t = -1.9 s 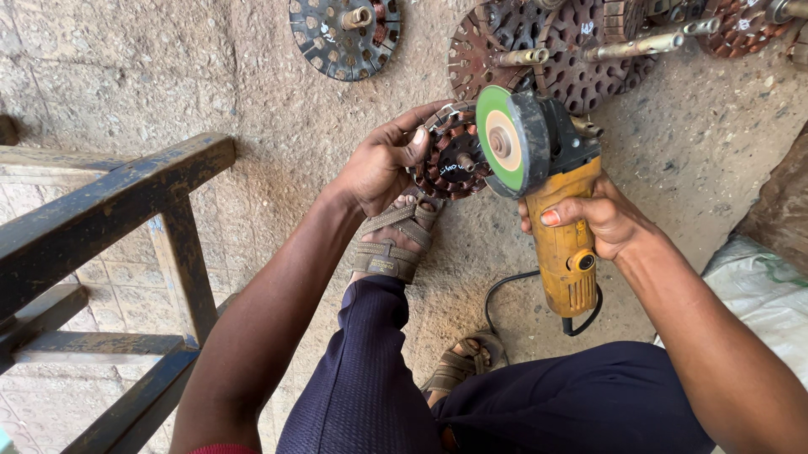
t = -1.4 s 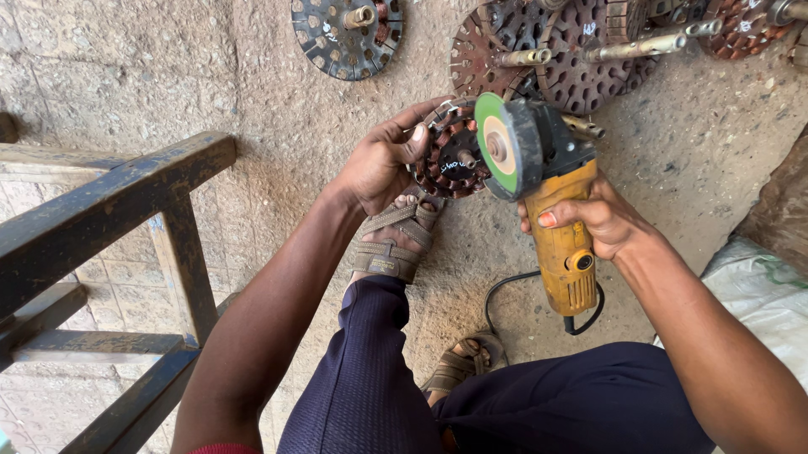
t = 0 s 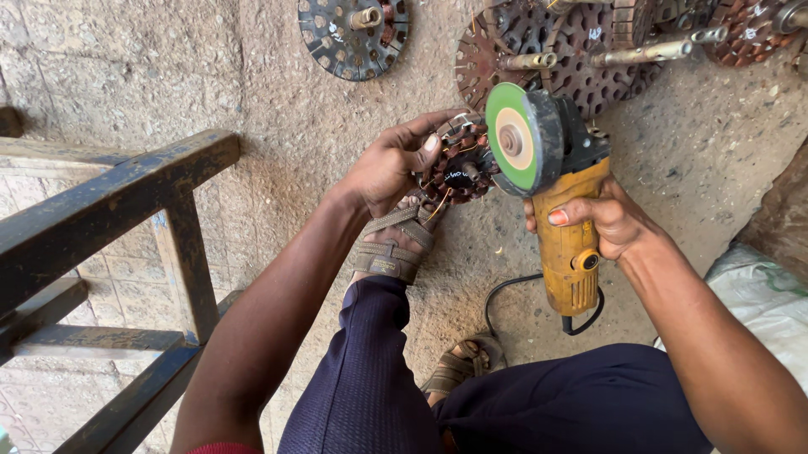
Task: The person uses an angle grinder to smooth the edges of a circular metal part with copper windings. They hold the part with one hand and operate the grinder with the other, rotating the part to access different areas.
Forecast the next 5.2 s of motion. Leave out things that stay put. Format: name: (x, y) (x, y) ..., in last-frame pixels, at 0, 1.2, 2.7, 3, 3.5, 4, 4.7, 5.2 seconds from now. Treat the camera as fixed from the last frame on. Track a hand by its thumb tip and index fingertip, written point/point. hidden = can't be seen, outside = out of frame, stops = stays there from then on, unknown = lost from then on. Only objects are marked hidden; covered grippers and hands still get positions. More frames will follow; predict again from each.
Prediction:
yellow angle grinder with green disc: (562, 194) (577, 202) (579, 198) (575, 199) (574, 199) (564, 199) stops
small round stator with copper windings: (460, 160) (459, 155) (470, 168) (464, 166) (468, 169) stops
left hand: (439, 146)/(460, 112) (432, 131)/(452, 103) (452, 112)/(471, 126) (443, 115)/(459, 120) (448, 120)/(462, 126) (456, 125)/(472, 133) stops
right hand: (561, 218)/(534, 187) (581, 223)/(550, 185) (580, 222)/(547, 182) (576, 222)/(544, 185) (574, 223)/(543, 186) (564, 223)/(538, 189) stops

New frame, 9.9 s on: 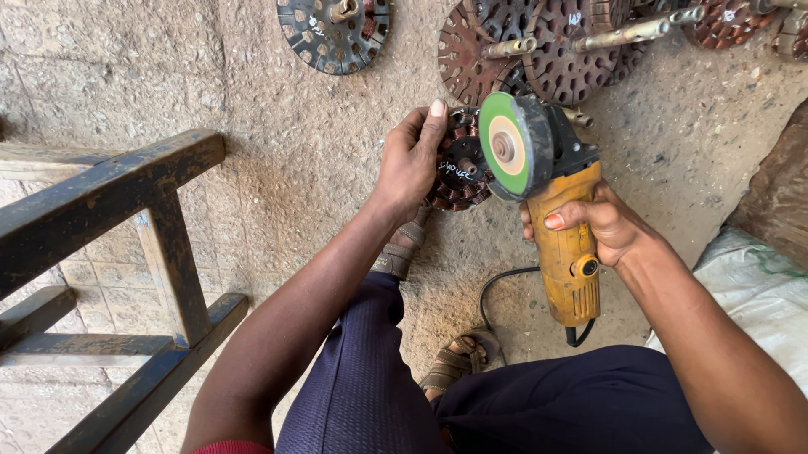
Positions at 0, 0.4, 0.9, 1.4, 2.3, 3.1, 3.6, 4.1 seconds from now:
yellow angle grinder with green disc: (555, 198) (554, 196) (552, 198) (553, 196) (562, 201) (580, 205) (572, 206) (554, 207)
left hand: (440, 108)/(458, 121) (440, 109)/(455, 121) (438, 107)/(455, 123) (444, 110)/(458, 122) (436, 111)/(453, 127) (447, 131)/(441, 114) (449, 118)/(430, 94) (443, 120)/(422, 112)
right hand: (553, 222)/(529, 191) (554, 220)/(528, 190) (552, 221)/(525, 193) (552, 219)/(526, 192) (561, 223)/(533, 193) (580, 227)/(551, 190) (572, 230)/(544, 197) (551, 229)/(527, 199)

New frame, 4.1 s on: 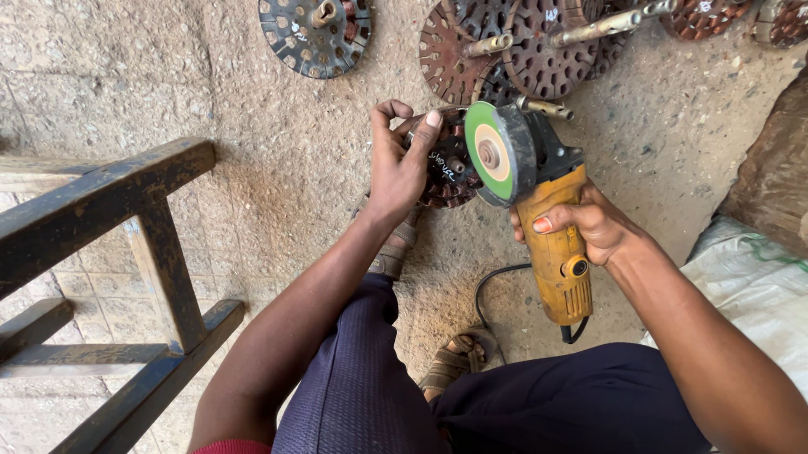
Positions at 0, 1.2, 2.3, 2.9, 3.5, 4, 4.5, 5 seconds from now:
left hand: (430, 119)/(409, 112) (432, 125)/(411, 126) (432, 122)/(411, 123) (433, 119)/(420, 112) (454, 135)/(422, 98) (436, 128)/(415, 111) (446, 137)/(425, 119) (452, 142)/(426, 123)

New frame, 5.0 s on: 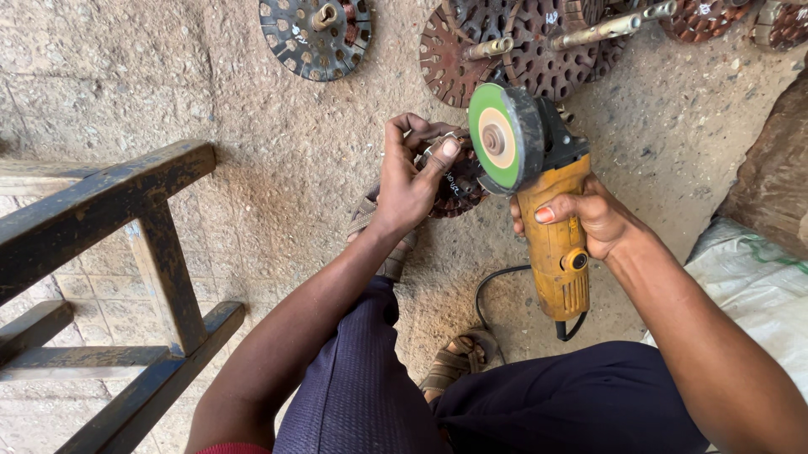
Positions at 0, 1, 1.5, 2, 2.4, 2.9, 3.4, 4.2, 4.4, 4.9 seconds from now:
yellow angle grinder with green disc: (547, 192) (543, 195) (548, 196) (561, 195) (564, 195) (568, 197) (558, 198) (548, 190) stops
small round stator with copper windings: (452, 174) (451, 173) (451, 171) (450, 162) (446, 165) (446, 155) (450, 160) (454, 170) stops
left hand: (452, 144)/(427, 125) (447, 139)/(417, 132) (443, 135)/(416, 129) (438, 115)/(427, 103) (440, 112)/(434, 114) (428, 130)/(425, 108) (433, 127)/(440, 114) (447, 139)/(452, 125) stops
right hand: (546, 216)/(519, 187) (542, 218)/(515, 189) (547, 219)/(518, 190) (561, 220)/(531, 186) (564, 218)/(534, 185) (568, 222)/(538, 189) (557, 223)/(528, 188) (546, 215)/(520, 185) stops

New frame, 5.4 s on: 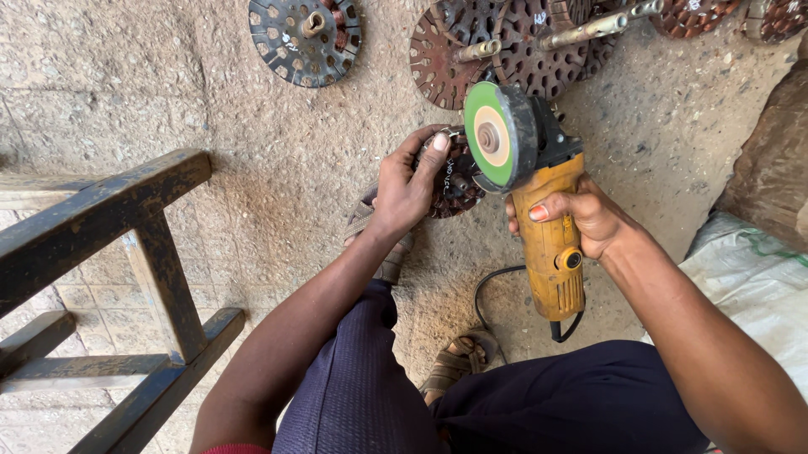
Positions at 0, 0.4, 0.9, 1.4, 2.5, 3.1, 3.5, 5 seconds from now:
left hand: (444, 142)/(449, 130) (442, 140)/(444, 128) (443, 141)/(450, 128) (439, 137)/(443, 127) (433, 124)/(440, 119) stops

